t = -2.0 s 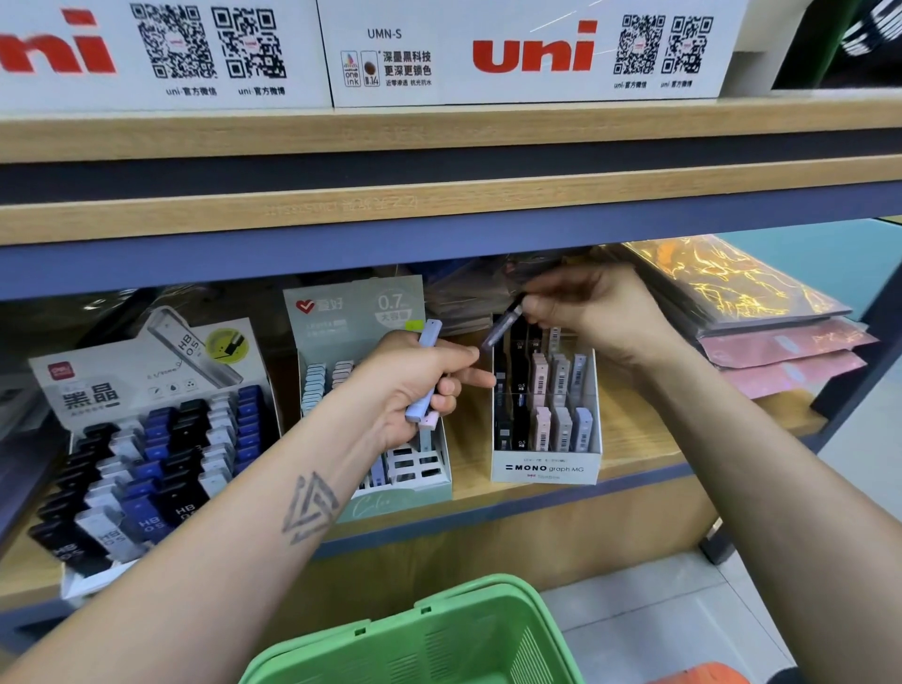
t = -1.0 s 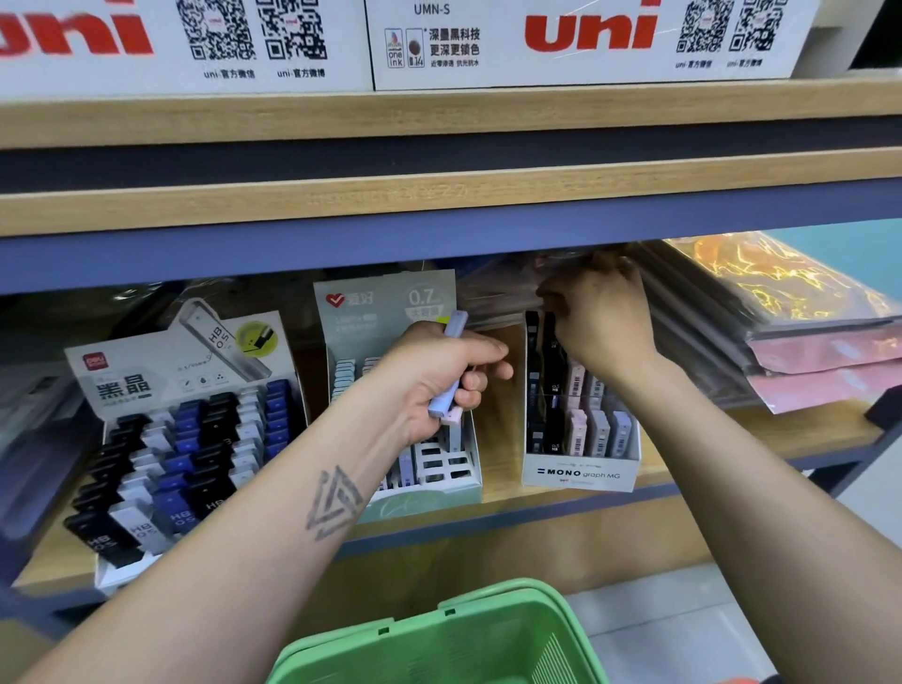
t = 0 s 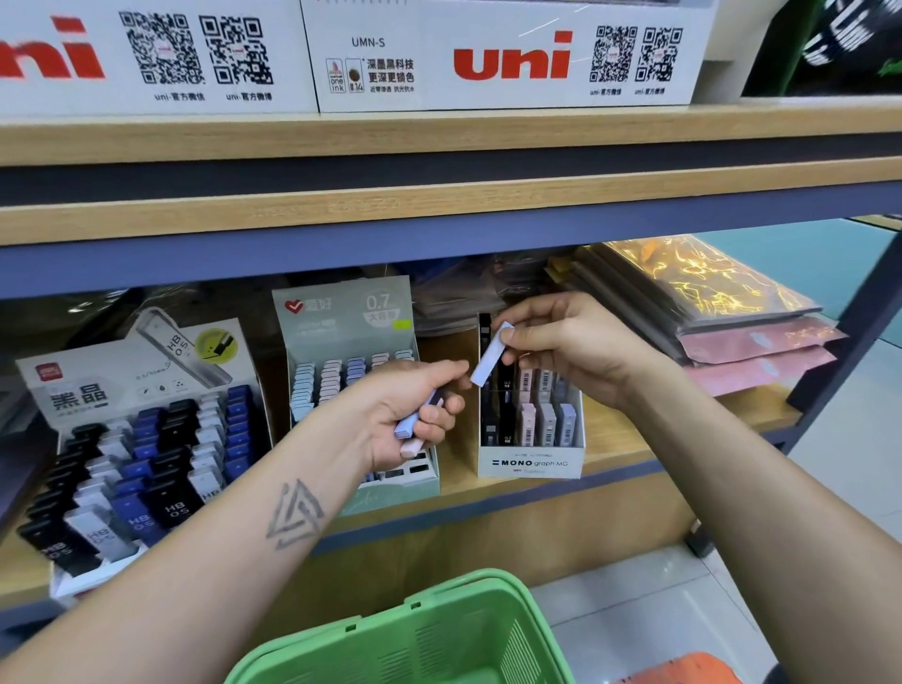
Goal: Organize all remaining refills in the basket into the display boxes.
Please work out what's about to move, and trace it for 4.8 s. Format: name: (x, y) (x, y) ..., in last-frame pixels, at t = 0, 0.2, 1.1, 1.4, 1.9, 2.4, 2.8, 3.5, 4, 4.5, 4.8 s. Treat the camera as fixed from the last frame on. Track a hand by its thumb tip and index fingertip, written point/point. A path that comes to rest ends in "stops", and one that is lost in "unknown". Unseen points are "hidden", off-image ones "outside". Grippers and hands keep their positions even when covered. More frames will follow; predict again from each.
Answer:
light blue lead refill case: (492, 354) (503, 354) (586, 360) (574, 370) (565, 381) stops
light blue lead refill case: (409, 424) (425, 431) (497, 426) (513, 407) (511, 405) (516, 388) (544, 362) (568, 378) hidden hidden hidden
black lead refill case: hidden hidden hidden hidden hidden hidden (500, 405) (515, 395) (515, 393) (510, 373) (510, 371)
dark lead refill case: hidden hidden (483, 428) (481, 432) (474, 437) (470, 436) (477, 424) (481, 424) (476, 424) (455, 424) (455, 422)
pink lead refill case: (411, 447) (425, 453) (501, 454) (496, 451) (487, 455) (483, 455) (492, 444) (497, 437) (495, 430) (463, 442) (462, 442)
left hand: (471, 368)/(468, 391) (493, 381)/(485, 389) (518, 416)/(531, 415) (530, 402)/(539, 408) (529, 390)/(534, 400) (520, 407)/(530, 397) (513, 394)/(526, 401) (514, 410)/(527, 395) (515, 413)/(523, 397) (494, 409)/(494, 388) (492, 407)/(492, 387)
right hand: (506, 340)/(496, 334) (518, 350)/(507, 333) (597, 345)/(598, 332) (584, 348)/(581, 339) (571, 359)/(567, 354) (543, 382)/(519, 353) (559, 350)/(559, 333) (577, 363)/(565, 358) (523, 374)/(511, 353) (535, 371)/(525, 343) (534, 369)/(526, 343)

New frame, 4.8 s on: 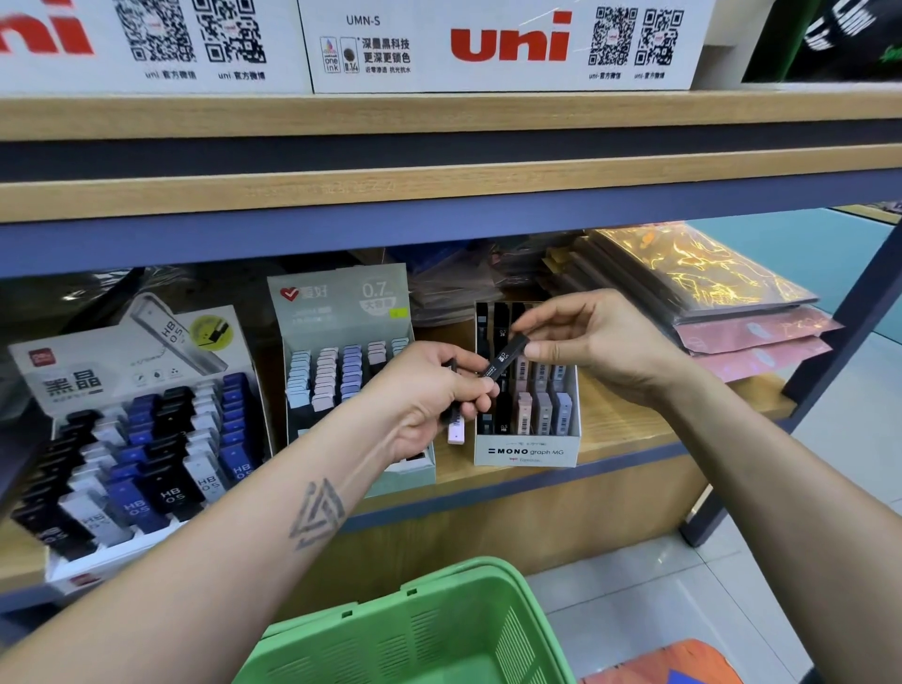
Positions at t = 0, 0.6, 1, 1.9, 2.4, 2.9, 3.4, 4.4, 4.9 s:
black lead refill case: (505, 358) (492, 314) (483, 313) (481, 320) hidden hidden hidden hidden hidden
dark lead refill case: (450, 409) (429, 384) (403, 383) (427, 381) (488, 371) (544, 298) (520, 319) hidden hidden
pink lead refill case: (457, 429) (435, 405) (409, 403) (431, 401) (468, 414) (472, 416) (467, 416) (457, 415) (450, 414)
left hand: (486, 394)/(487, 375) (461, 366)/(466, 348) (434, 365)/(441, 347) (432, 375)/(445, 351) (487, 385)/(497, 359) (484, 394)/(491, 361) (480, 393)/(487, 361) (471, 392)/(480, 361) (463, 391)/(472, 361)
right hand: (529, 356)/(521, 330) (506, 286)/(499, 277) (500, 279)/(488, 271) (496, 297)/(484, 298) (492, 343)/(491, 334) (556, 281)/(552, 262) (534, 302)/(524, 293) (502, 316)/(487, 300) (497, 317)/(485, 314)

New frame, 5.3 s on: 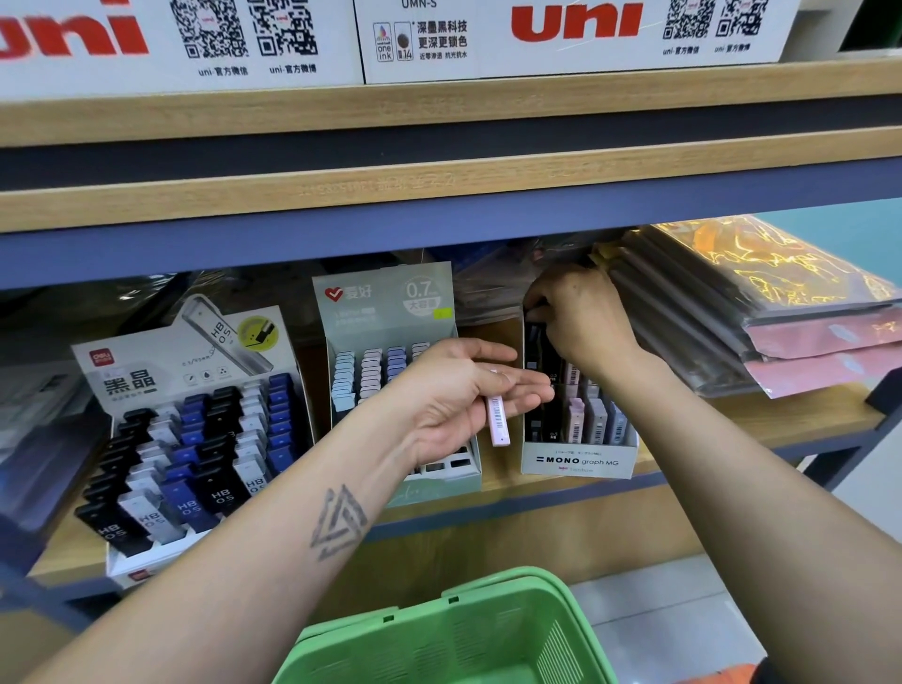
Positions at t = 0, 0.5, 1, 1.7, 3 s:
pink lead refill case: (498, 420) (488, 391) (602, 309) (615, 305) (593, 320)
left hand: (511, 393)/(518, 363) (489, 356)/(496, 326) (531, 364)/(530, 324) (524, 398)/(548, 337) (533, 396)/(551, 334)
right hand: (542, 312)/(530, 310) (525, 313)/(525, 316) (625, 297)/(629, 278) (630, 289)/(633, 275) (608, 301)/(595, 289)

